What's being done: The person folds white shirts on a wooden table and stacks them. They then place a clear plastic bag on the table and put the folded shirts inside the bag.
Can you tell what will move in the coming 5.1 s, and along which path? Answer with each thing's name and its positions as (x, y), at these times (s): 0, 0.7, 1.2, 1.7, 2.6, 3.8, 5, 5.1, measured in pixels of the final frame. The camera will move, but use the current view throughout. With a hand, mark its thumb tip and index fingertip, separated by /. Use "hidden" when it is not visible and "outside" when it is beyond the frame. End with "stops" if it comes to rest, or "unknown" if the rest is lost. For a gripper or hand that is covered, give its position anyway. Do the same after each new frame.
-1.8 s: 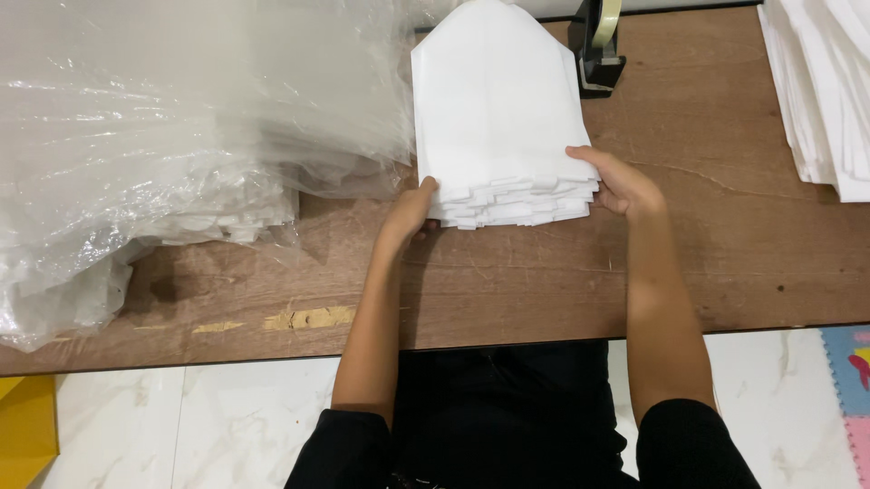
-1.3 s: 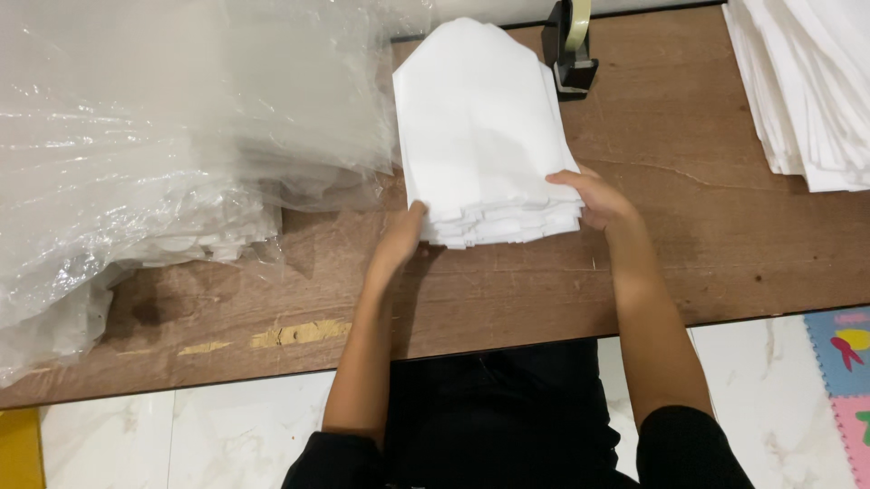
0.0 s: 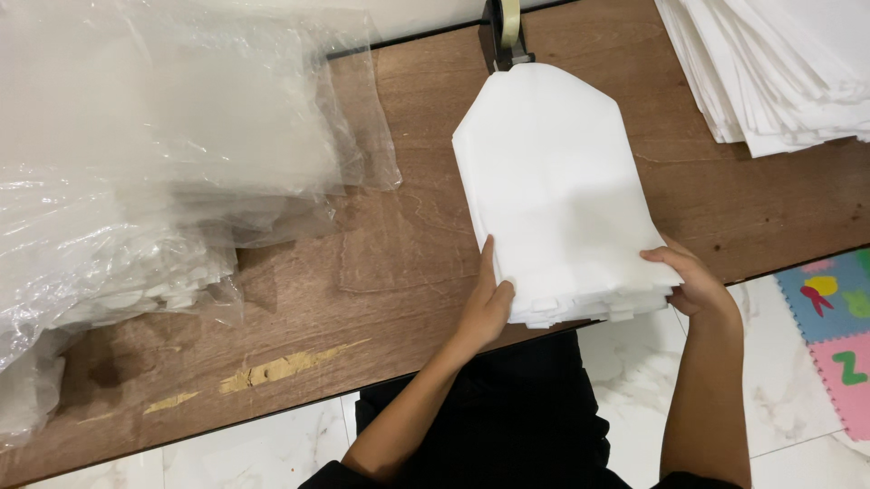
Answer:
large stack of folded white fabric: (560, 197) (613, 177) (615, 135) (615, 144) stops
clear plastic bag: hidden hidden hidden hidden (263, 129) (284, 194) (452, 168) (434, 143)
left hand: (506, 283)/(487, 238) (556, 233)/(538, 187) (463, 235)/(426, 197) (292, 260)/(265, 262) (311, 206)/(253, 223) (228, 312)/(237, 205) (517, 364)/(417, 296) (400, 311)/(381, 274)
right hand: (643, 253)/(632, 232) (691, 232)/(682, 216) (702, 178)/(698, 178) unknown

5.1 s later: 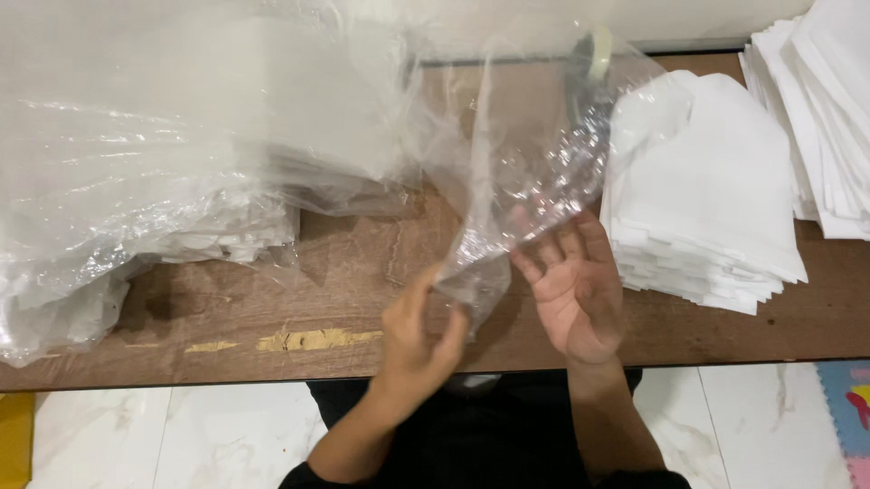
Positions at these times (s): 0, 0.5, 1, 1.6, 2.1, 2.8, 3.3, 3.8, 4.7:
clear plastic bag: (530, 156) (259, 208) (482, 170) (470, 182) (483, 197) (487, 210) (480, 213) (480, 212) (484, 222)
right hand: (574, 278)/(578, 210) (468, 304)/(494, 239) (521, 310)/(514, 279) (544, 292)/(536, 293) (588, 291)/(566, 285) (524, 323)/(575, 284) (515, 308)/(516, 306) (521, 297)/(520, 299) (516, 358)/(515, 357)

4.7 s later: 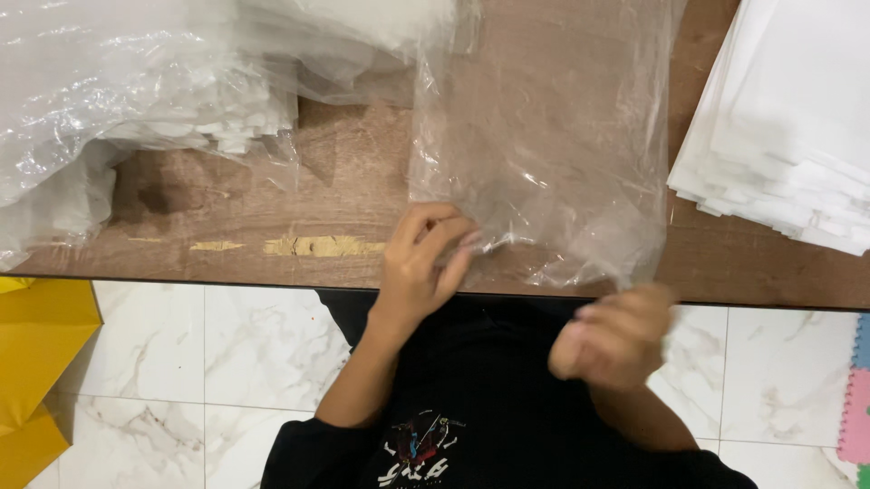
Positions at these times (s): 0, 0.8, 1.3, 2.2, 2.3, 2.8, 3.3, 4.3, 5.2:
clear plastic bag: (544, 129) (576, 117) (570, 117) (563, 94) (567, 89) (573, 90) (576, 69) (570, 58) (570, 58)
left hand: (469, 237)/(472, 228) (544, 310)/(545, 295) (499, 268)/(501, 257) (462, 235)/(445, 190) (461, 236)/(444, 191) (480, 248)/(477, 196) (443, 211)/(423, 154) outside/(327, 24) (463, 190)/(467, 171)
right hand: (560, 311)/(559, 309) (490, 195)/(498, 158) (487, 196)/(499, 162) (523, 262)/(531, 223) (528, 260)/(529, 227) (544, 244)/(542, 237) (538, 255)/(534, 217) (538, 251)/(551, 198) (754, 176)/(805, 126)

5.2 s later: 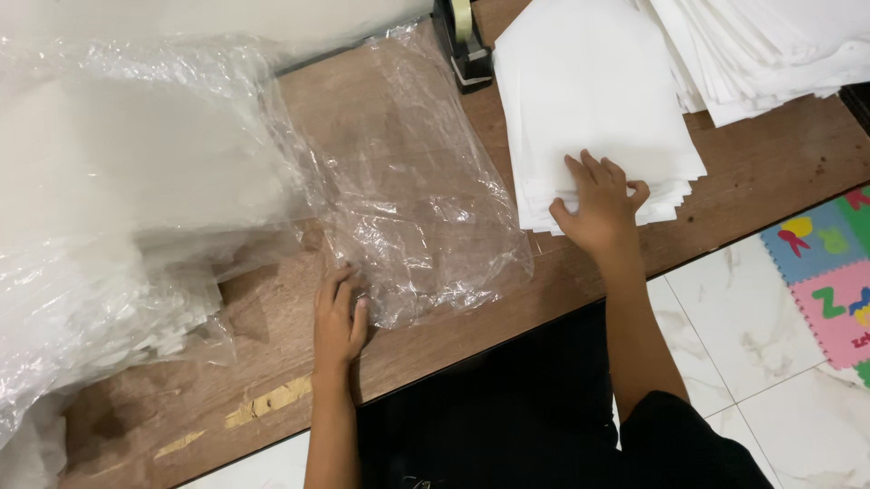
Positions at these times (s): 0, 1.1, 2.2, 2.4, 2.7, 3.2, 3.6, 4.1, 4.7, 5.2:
clear plastic bag: (401, 177) (401, 177) (401, 177) (401, 177) (394, 194) (390, 175) (399, 157) (384, 165) (383, 158) (392, 180)
small bunch of folded white fabric: hidden (440, 214) (500, 257) (538, 254) (589, 297) (523, 359) (515, 355) (512, 358) (481, 302) (442, 255)
left hand: (367, 299)/(366, 283) (410, 288)/(401, 272) (444, 351)/(440, 322) (397, 346)/(401, 311) (404, 300)/(393, 300) (366, 215)/(363, 218) (385, 250)/(379, 239) (385, 284)/(383, 272) (387, 305)/(394, 281) (419, 302)/(417, 277)
right hand: (558, 204)/(569, 161) (497, 267)/(531, 223) (554, 278)/(574, 222) (598, 280)/(608, 218) (633, 300)/(624, 248) (577, 356)/(547, 326) (550, 345)/(525, 297) (549, 327)/(532, 275) (547, 311)/(541, 260) (536, 318)/(533, 268)

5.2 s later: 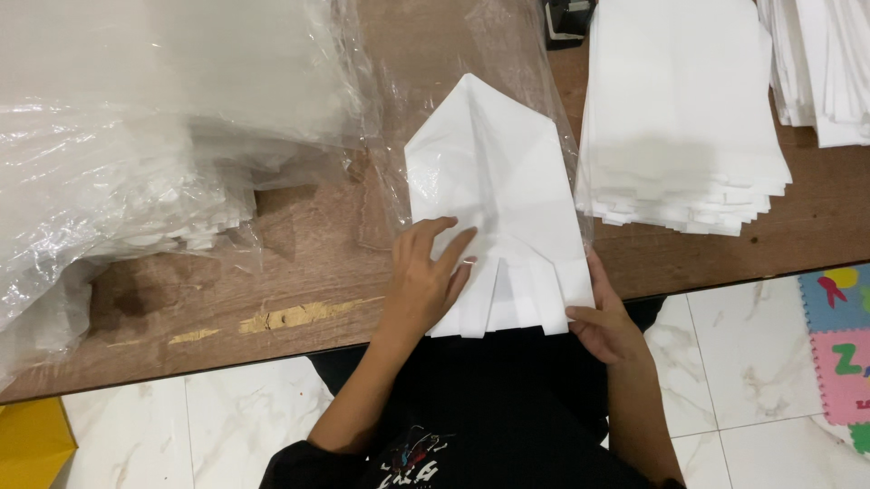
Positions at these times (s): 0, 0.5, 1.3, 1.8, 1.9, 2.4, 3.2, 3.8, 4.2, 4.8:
small bunch of folded white fabric: (496, 215) (489, 172) (474, 124) (459, 99) (459, 98) (466, 103) stops
small bunch of folded white fabric: hidden hidden hidden hidden hidden hidden hidden (637, 147) (617, 186) (704, 239)
left hand: (467, 256)/(473, 230) (484, 251)/(491, 242) (495, 261)/(499, 254) (492, 264)/(493, 257) (492, 264)/(492, 258) (484, 260)/(484, 245) (474, 262)/(475, 240) (582, 318)/(578, 240) (547, 262)/(549, 199) (619, 325)/(658, 326)
right hand: (574, 301)/(581, 251) (521, 267)/(554, 235) (508, 209)/(542, 182) (498, 183)/(524, 165) (497, 182)/(523, 164) (500, 223)/(533, 187) (627, 198)/(638, 151) (620, 203)/(639, 183) (584, 245)/(581, 208) (778, 246)/(738, 173)

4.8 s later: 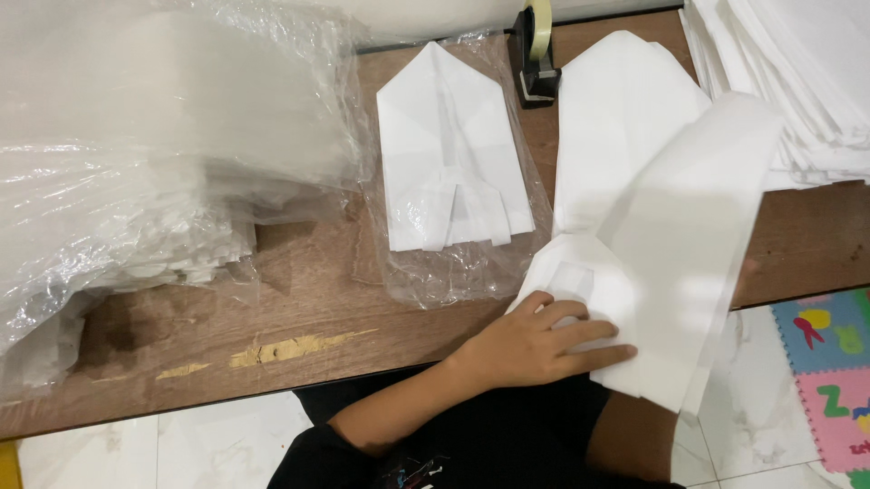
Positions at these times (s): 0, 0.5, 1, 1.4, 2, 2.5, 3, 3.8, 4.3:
clear plastic bag: (458, 167) (458, 167) (458, 167) (458, 167) (458, 167) (458, 167) (458, 167) (439, 174) (448, 160)
small bunch of folded white fabric: (659, 265) (696, 232) (532, 241) (516, 211) (488, 256) (526, 240) (540, 217) (562, 292) (546, 352)
left hand: (592, 345)/(626, 343) (554, 342)/(558, 264) (459, 273)/(437, 205) (453, 281)/(401, 206) (464, 279)/(430, 220) (516, 319)/(539, 284) (540, 334)/(492, 239) (436, 263)/(452, 271) (423, 203)/(419, 200)
right hand: (720, 268)/(684, 210) (707, 295)/(693, 235) (602, 289)/(603, 238) (566, 266)/(590, 215) (497, 276)/(537, 202) (514, 281)/(550, 235) (542, 265)/(562, 215) (594, 319)/(578, 258) (599, 381)/(549, 349)

